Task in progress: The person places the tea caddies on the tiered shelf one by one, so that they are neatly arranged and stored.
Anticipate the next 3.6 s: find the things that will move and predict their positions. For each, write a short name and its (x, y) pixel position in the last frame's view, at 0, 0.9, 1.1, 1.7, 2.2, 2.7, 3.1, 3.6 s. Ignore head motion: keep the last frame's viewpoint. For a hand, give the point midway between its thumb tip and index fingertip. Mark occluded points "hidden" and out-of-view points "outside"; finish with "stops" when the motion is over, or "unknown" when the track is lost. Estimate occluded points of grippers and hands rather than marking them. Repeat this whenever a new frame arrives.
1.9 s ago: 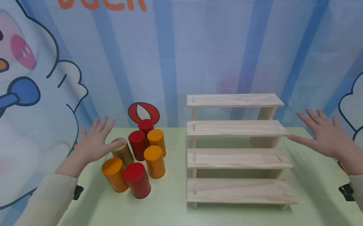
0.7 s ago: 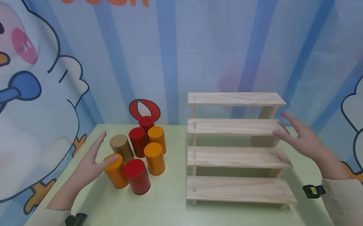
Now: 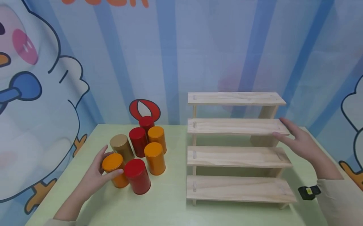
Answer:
orange tea caddy: (116, 170) (115, 170) (115, 170) (115, 168) (109, 158) (111, 141) (122, 125) (148, 112)
left hand: (119, 152) (122, 160) (122, 161) (121, 158) (117, 149) (118, 133) (128, 118) (151, 106)

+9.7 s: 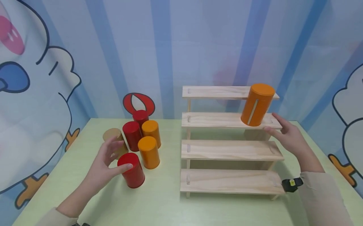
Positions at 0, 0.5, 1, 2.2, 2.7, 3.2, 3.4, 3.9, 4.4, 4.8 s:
red tea caddy: (131, 170) (131, 170) (131, 170) (131, 170) (136, 167) (144, 148) (145, 132) (160, 111) (182, 104) (198, 99)
left hand: (129, 145) (132, 152) (136, 159) (136, 158) (141, 155) (148, 138) (149, 124) (163, 104) (183, 97) (198, 93)

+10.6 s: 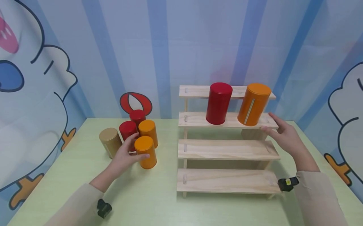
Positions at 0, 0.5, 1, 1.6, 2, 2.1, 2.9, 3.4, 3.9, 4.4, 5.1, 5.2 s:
orange tea caddy: (146, 153) (146, 152) (146, 152) (148, 145) (152, 136) (153, 134) (179, 130) (204, 132) (223, 131) (241, 134) (248, 135) (248, 135)
left hand: (146, 140) (147, 142) (148, 142) (150, 135) (155, 128) (157, 127) (181, 123) (205, 123) (223, 123) (240, 126) (247, 126) (247, 126)

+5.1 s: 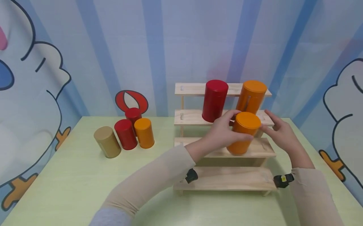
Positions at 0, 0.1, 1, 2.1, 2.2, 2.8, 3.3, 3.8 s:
left hand: (243, 124) (243, 124) (245, 125) (236, 122) (232, 122) (185, 116) (145, 117) (115, 116)

